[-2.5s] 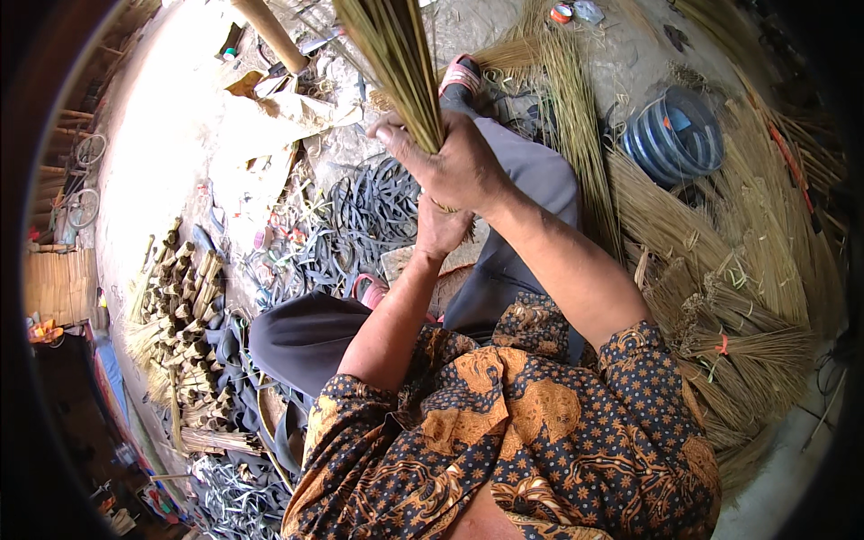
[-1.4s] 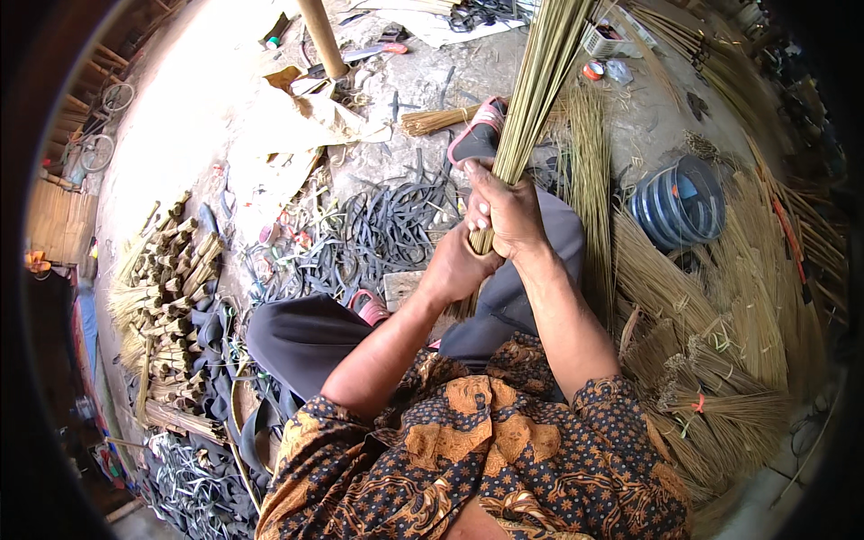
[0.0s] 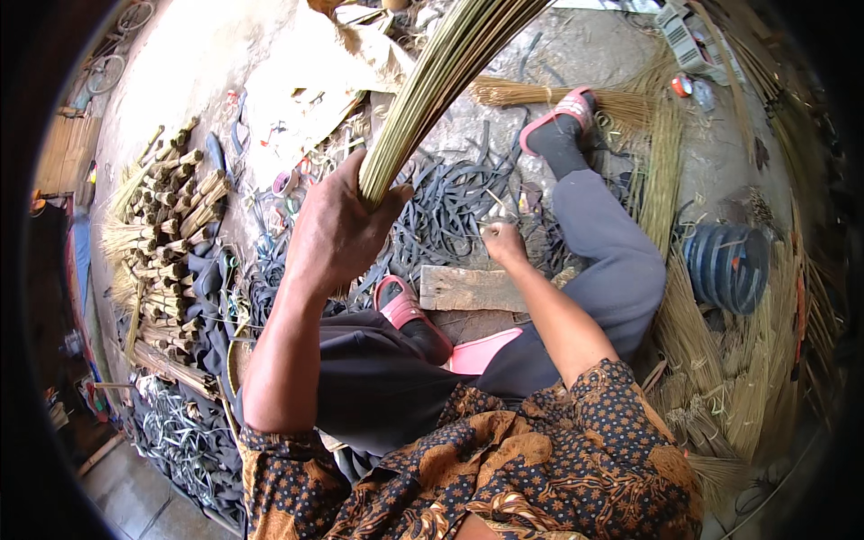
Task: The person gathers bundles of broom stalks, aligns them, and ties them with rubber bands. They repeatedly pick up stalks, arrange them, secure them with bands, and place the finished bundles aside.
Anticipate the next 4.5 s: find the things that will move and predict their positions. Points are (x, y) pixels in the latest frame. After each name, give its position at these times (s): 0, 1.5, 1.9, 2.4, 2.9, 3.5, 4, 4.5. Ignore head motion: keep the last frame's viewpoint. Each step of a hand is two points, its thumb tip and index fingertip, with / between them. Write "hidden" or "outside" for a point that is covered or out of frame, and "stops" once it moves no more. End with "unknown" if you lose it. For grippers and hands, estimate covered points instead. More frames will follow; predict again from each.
bundle of green broom stalks: (425, 92) (439, 95) (494, 76) (591, 129) (607, 143) (600, 143) (588, 120) (586, 98)
black rubber strip: hidden hidden (467, 200) (451, 212) (489, 237) (474, 250) (468, 239) (469, 249)
left hand: (405, 192)/(382, 182) (375, 210)/(354, 196) (403, 202)/(375, 195) (439, 206)/(418, 154) (482, 287)/(471, 265) (481, 249)/(458, 242) (458, 228)/(446, 212) (474, 250)/(452, 230)
right hand: (481, 230)/(484, 232) (434, 215)/(443, 214) (475, 218)/(470, 215) (460, 224)/(458, 240) (520, 268)/(519, 263) (506, 248)/(519, 228) (490, 256)/(473, 257) (518, 323)/(519, 320)

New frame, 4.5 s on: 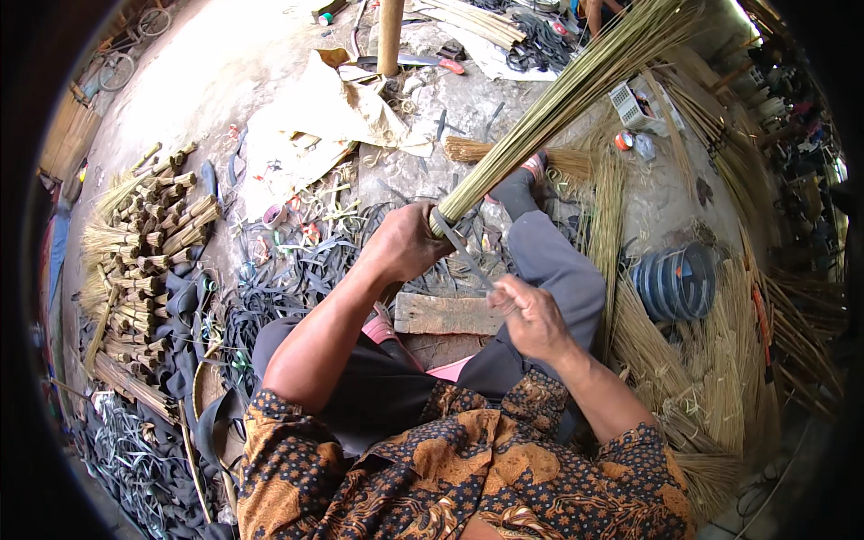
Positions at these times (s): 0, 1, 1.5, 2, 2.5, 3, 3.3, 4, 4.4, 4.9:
bundle of green broom stalks: (533, 132) (550, 167) (542, 144) (547, 170) (543, 141) (606, 192) (587, 160) (597, 150) (543, 136) (499, 103)
black rubber strip: (452, 236) (444, 230) (459, 232) (471, 241) (464, 220) (493, 273) (479, 231) (466, 230) (475, 217) (461, 190)
left hand: (454, 246)/(436, 233) (447, 239)/(436, 233) (449, 244)/(432, 228) (481, 284)/(485, 264) (465, 229)/(435, 228) (506, 274)/(510, 292) (491, 250)/(458, 242) (472, 248)/(454, 228) (487, 224)/(474, 226) (469, 190)/(461, 191)
right hand: (493, 292)/(492, 297) (459, 218)/(453, 237) (484, 263)/(475, 271) (482, 250)/(467, 241) (494, 250)/(487, 262) (521, 251)/(507, 245) (518, 238)/(516, 214) (477, 220)/(480, 214) (496, 230)/(500, 229) (477, 218)/(490, 203)

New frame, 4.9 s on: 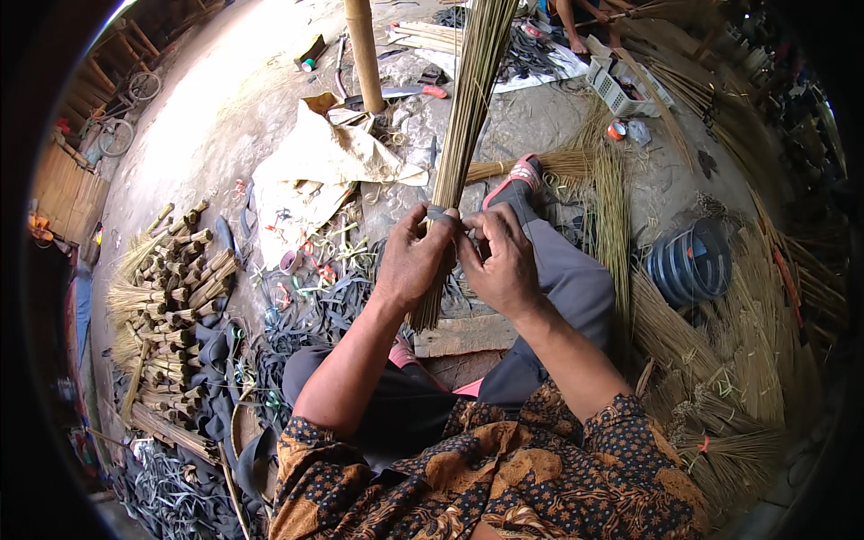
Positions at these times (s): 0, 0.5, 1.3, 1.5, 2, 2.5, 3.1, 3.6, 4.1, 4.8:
bundle of green broom stalks: (462, 128) (475, 135) (396, 146) (405, 175) (420, 188) (387, 212) (406, 230) (140, 255) hidden hidden
black rubber strip: (443, 217) (448, 219) (458, 275) (467, 298) (477, 316) hidden hidden (208, 276) hidden hidden
left hand: (449, 216)/(446, 218) (461, 229)/(459, 218) (467, 198)/(456, 223) (474, 220)/(466, 227) (491, 244)/(473, 256) (474, 268)/(471, 293) (465, 315)/(462, 310) (174, 260)/(179, 263) (284, 217)/(290, 219) (376, 184)/(372, 189)
right hand: (462, 241)/(470, 225) (483, 236)/(483, 216) (442, 321)/(454, 308) (451, 345)/(458, 343) (473, 317)/(477, 257) (577, 291)/(587, 269) (571, 305)/(573, 291) (583, 297)/(583, 288) (603, 292)/(603, 282) (701, 464)/(700, 464)

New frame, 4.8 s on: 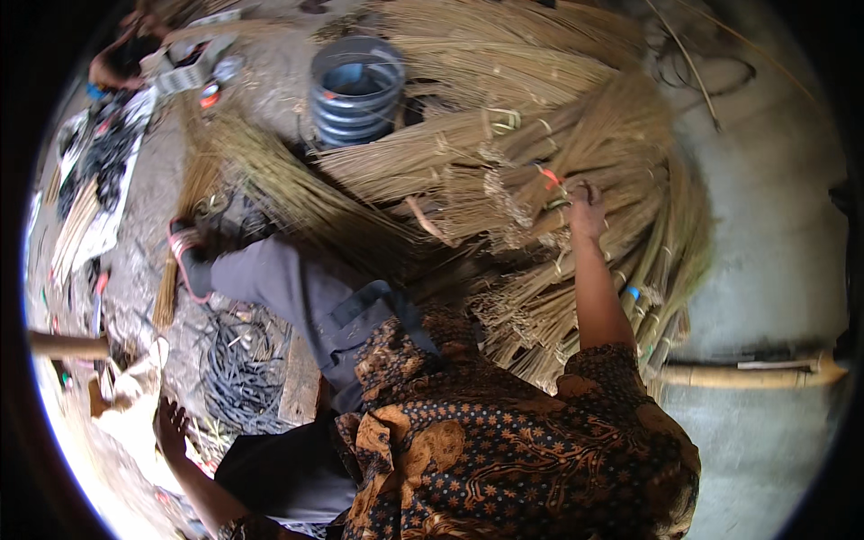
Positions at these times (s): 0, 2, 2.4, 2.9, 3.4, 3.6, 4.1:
bundle of green broom stalks: (648, 259) (138, 345) (167, 255) (230, 205) hidden hidden (162, 313)
blue band: (632, 292) (325, 343) (250, 318) (155, 165) (249, 202) (137, 466) (180, 520)
left hand: (158, 400)/(165, 398) (147, 314)/(160, 315) (180, 305)/(171, 278) (218, 380)/(194, 372) outside outside (227, 377)/(232, 382)
right hand: (578, 185)/(579, 183) (319, 363)/(301, 326) (233, 339)/(218, 307) (184, 171)/(183, 162) (249, 162)/(246, 170) (172, 460)/(147, 410) (250, 337)/(260, 338)

